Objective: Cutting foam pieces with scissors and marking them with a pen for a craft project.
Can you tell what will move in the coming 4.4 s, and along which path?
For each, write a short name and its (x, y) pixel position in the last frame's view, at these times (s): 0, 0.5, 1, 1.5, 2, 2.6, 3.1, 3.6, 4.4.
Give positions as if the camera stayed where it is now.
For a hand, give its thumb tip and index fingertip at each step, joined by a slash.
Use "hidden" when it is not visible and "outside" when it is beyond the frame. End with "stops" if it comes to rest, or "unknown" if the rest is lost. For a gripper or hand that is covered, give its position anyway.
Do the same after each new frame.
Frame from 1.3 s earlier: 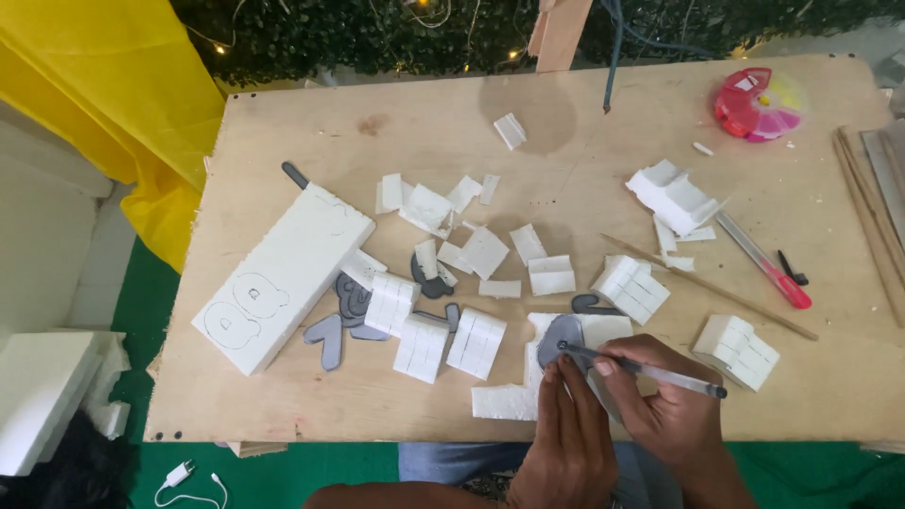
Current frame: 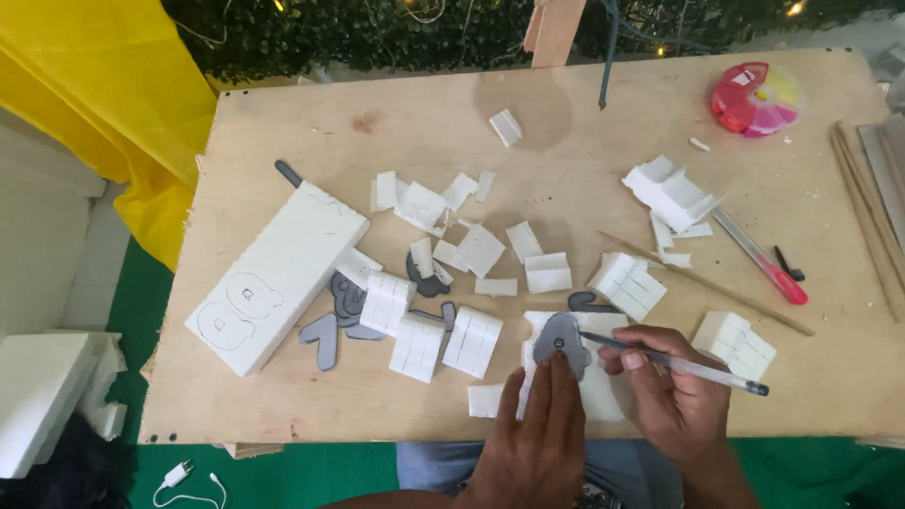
black ballpoint pen: (674, 363) (664, 378) (656, 360) (648, 357) stops
gray letter-shaped template: (560, 346) (521, 346) (519, 352) (521, 361) (525, 366) stops
left hand: (570, 422)/(571, 376) (529, 431)/(534, 379) (537, 426)/(528, 378) (537, 425)/(530, 390) (538, 428)/(534, 395) stops
right hand: (630, 358)/(620, 334) (609, 363)/(614, 346) (600, 358)/(595, 346) (592, 359)/(592, 347) stops

